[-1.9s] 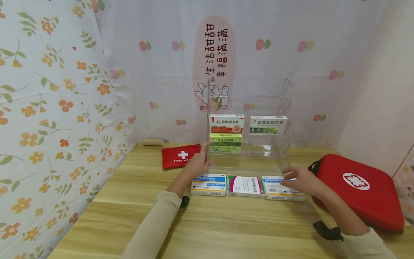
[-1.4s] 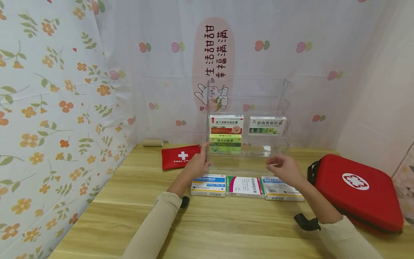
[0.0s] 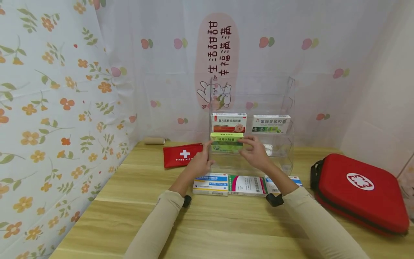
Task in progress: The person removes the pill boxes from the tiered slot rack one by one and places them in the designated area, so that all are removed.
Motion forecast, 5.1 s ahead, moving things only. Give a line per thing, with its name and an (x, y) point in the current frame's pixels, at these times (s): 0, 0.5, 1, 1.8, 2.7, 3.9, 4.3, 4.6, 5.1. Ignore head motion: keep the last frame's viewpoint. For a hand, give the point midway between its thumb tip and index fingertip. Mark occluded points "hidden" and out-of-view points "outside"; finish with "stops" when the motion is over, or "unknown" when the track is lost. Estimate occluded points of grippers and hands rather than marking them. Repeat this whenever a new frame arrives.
yellow-green pill box: (227, 142) (227, 143) (235, 140) (238, 146) (231, 172) (221, 201) (219, 206) (218, 208) (213, 206)
right hand: (241, 146) (239, 146) (247, 142) (255, 149) (249, 172) (237, 197) (235, 202) (233, 205) (229, 203)

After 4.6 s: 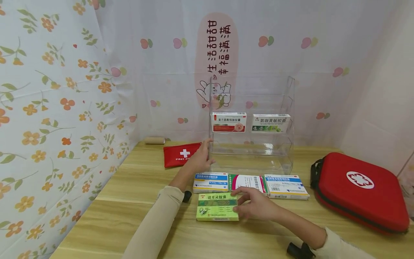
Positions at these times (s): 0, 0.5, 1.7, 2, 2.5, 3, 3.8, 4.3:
yellow-green pill box: (217, 206) (213, 205) (210, 203) stops
right hand: (233, 204) (229, 202) (226, 202) (227, 202) (229, 197) (232, 182) (238, 154) (242, 139)

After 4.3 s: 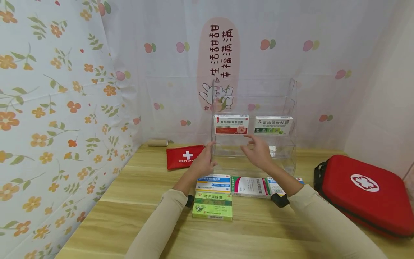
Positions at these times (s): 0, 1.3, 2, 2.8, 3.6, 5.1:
red and white pill box: (232, 124) (232, 125) (231, 125) (231, 124) (235, 119) (260, 178)
right hand: (244, 141) (241, 127) (241, 128) (241, 126) (245, 122) (281, 177)

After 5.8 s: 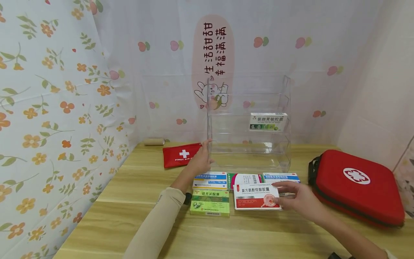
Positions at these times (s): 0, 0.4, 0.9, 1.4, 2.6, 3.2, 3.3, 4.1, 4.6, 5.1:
red and white pill box: (257, 196) (255, 201) (253, 203) stops
right hand: (275, 193) (272, 197) (269, 200) (266, 201) (272, 191) (277, 169) (278, 166) (279, 145) (278, 131) (276, 125)

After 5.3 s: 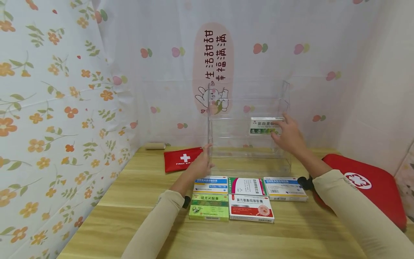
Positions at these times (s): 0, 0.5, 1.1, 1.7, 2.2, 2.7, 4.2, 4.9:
white pill box with green pictures: (268, 127) (265, 127) (262, 126) (260, 123) (260, 118) (262, 120) (273, 142) (284, 160)
right hand: (276, 128) (274, 130) (274, 130) (273, 126) (273, 121) (275, 121) (294, 144) (307, 161)

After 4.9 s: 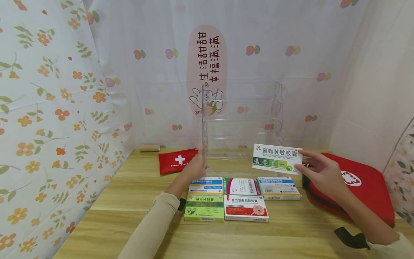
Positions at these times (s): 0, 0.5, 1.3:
white pill box with green pictures: (278, 159) (289, 176) (296, 200)
right hand: (300, 160) (314, 176) (315, 196)

